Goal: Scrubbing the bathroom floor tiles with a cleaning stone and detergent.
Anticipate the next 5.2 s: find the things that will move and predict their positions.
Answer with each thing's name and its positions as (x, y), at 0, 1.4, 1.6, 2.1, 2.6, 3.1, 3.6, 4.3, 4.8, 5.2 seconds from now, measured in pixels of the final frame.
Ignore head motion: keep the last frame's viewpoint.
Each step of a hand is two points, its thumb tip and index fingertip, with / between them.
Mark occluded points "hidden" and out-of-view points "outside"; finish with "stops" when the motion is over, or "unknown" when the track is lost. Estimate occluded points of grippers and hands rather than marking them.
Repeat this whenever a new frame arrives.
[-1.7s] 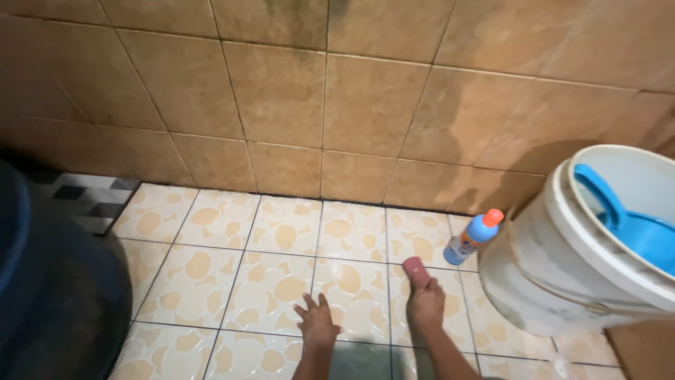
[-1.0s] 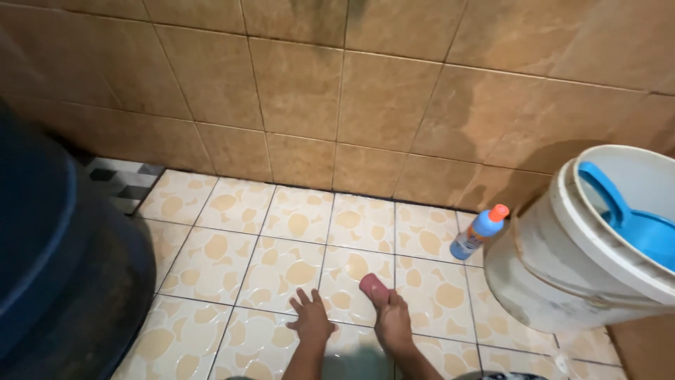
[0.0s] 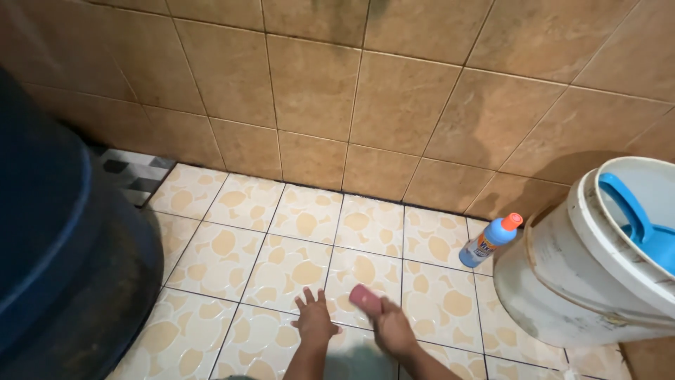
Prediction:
pink cleaning stone: (366, 300) (330, 312) (321, 311) (300, 262) (310, 303) (273, 295) (278, 251) (369, 262) (340, 298) (353, 270)
left hand: (340, 334)/(319, 289) (326, 344)/(294, 298) (320, 347)/(280, 304) (317, 350)/(282, 311) (302, 336)/(285, 308) (269, 319)/(245, 309) (277, 330)/(252, 304) (312, 318)/(295, 279) (327, 327)/(311, 284) (326, 330)/(310, 285)
right hand: (373, 307)/(377, 305) (340, 327)/(329, 309) (333, 326)/(320, 308) (305, 274)/(299, 263) (317, 317)/(305, 298) (284, 310)/(270, 294) (275, 250)/(293, 248) (371, 280)/(368, 257) (343, 312)/(347, 301) (359, 278)/(361, 278)

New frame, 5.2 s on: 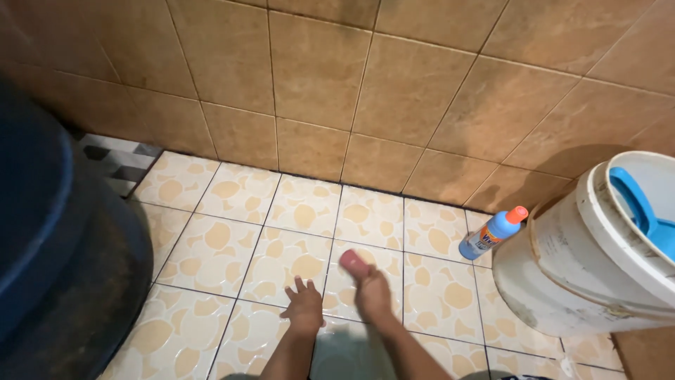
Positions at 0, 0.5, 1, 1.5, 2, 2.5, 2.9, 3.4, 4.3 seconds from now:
pink cleaning stone: (354, 265) (464, 275) (351, 274) (412, 267) (424, 256) (336, 245) (425, 240) (358, 245) (432, 254)
right hand: (360, 273)/(363, 273) (454, 288)/(461, 277) (356, 280)/(356, 285) (409, 271)/(406, 270) (415, 269)/(423, 268) (343, 257)/(340, 247) (416, 255)/(424, 251) (358, 242)/(354, 265) (424, 267)/(430, 252)

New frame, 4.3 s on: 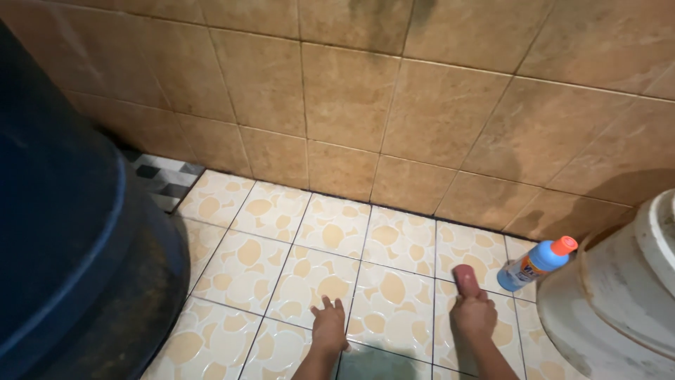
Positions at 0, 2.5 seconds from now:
pink cleaning stone: (466, 281) (441, 267)
right hand: (457, 294)/(464, 278) (442, 282)/(448, 268)

